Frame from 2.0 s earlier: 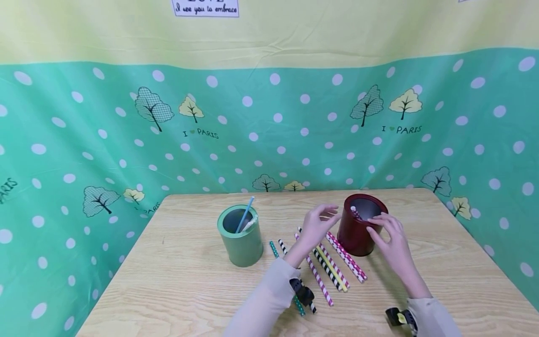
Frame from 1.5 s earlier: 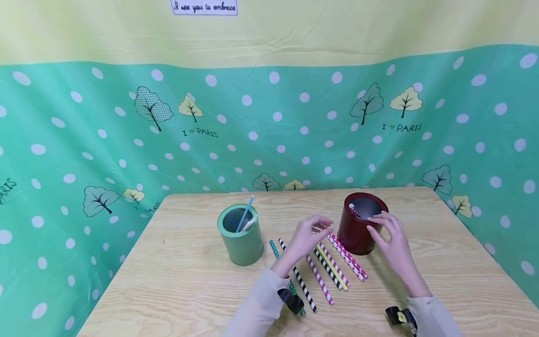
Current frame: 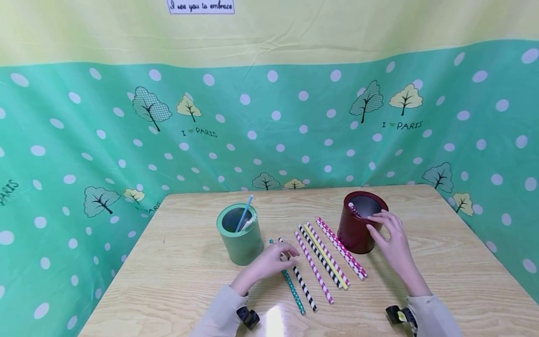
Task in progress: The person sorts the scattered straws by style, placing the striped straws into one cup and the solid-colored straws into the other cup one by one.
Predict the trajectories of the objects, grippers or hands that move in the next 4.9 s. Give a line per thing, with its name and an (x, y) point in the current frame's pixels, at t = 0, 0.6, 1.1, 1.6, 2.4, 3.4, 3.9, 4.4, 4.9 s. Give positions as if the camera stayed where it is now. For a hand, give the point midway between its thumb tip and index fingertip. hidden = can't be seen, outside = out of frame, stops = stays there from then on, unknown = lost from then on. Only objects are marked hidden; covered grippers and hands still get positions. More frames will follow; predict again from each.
teal polka-dot straw: (286, 275) (286, 275) (288, 274) (288, 275) (293, 269) (303, 242) (311, 228) (319, 214) (322, 204)
left hand: (296, 261) (288, 271) (286, 276) (284, 278) (290, 272) (300, 245) (309, 232) (318, 219) (322, 208)

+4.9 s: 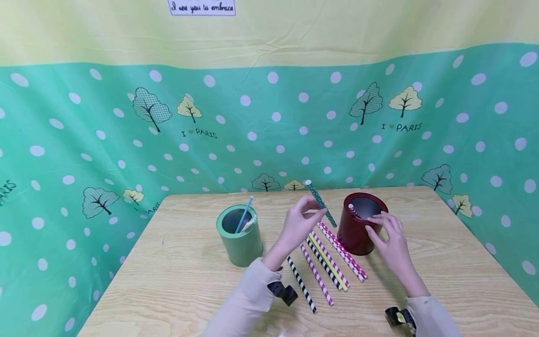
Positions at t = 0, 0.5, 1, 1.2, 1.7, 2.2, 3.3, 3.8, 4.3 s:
teal polka-dot straw: (323, 205) (331, 199) (340, 198) (343, 199) (349, 208) (354, 208) stops
left hand: (322, 209) (331, 202) (339, 200) (340, 200) (341, 201) (336, 217) (315, 256) (302, 264) (296, 270)

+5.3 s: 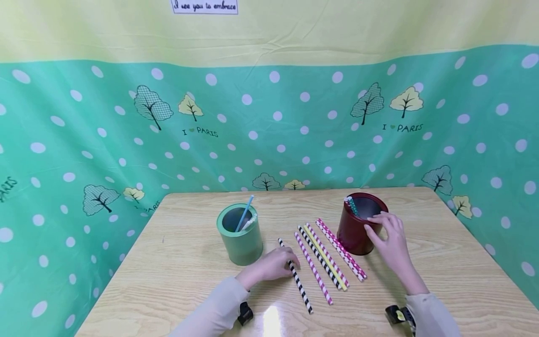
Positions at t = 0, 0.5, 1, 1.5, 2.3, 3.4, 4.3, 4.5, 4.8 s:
black and white striped straw: (295, 274) (295, 275) (296, 275) (303, 267) (308, 253) (320, 220) (343, 202) (346, 202) (351, 205)
left hand: (293, 273) (292, 276) (293, 277) (299, 270) (304, 256) (321, 225) (344, 205) (347, 204) (350, 206)

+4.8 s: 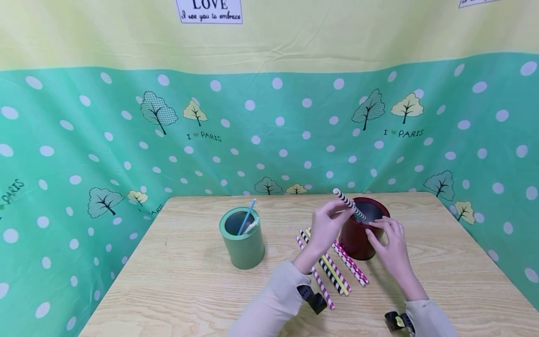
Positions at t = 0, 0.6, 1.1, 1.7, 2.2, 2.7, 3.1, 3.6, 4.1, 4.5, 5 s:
black and white striped straw: (352, 208) (358, 211) (362, 219) stops
left hand: (352, 209) (353, 208) (340, 218) (331, 243) (325, 258) (317, 265) (314, 269) (313, 272) (314, 276) stops

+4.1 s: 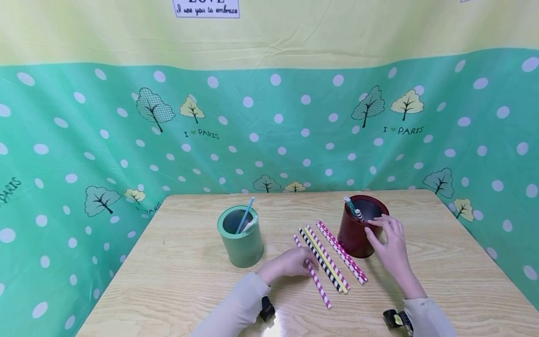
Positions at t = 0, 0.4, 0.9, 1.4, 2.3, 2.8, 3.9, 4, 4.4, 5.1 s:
pink and white striped straw: (312, 271) (312, 271) (312, 271) (313, 269) (321, 250) (322, 241) (326, 211) (327, 208) (331, 201) (339, 195)
left hand: (313, 274) (311, 277) (311, 278) (313, 274) (318, 254) (320, 245) (325, 213) (326, 211) (331, 203) (337, 196)

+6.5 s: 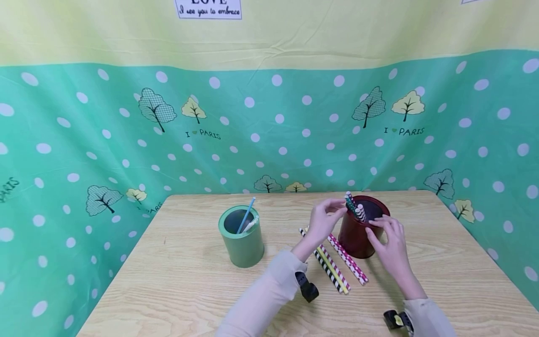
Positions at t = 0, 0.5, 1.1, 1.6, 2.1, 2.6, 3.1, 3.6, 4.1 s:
left hand: (344, 206) (337, 219) (331, 236) (328, 246) (326, 255) (321, 260) (320, 262) (317, 265) (314, 266)

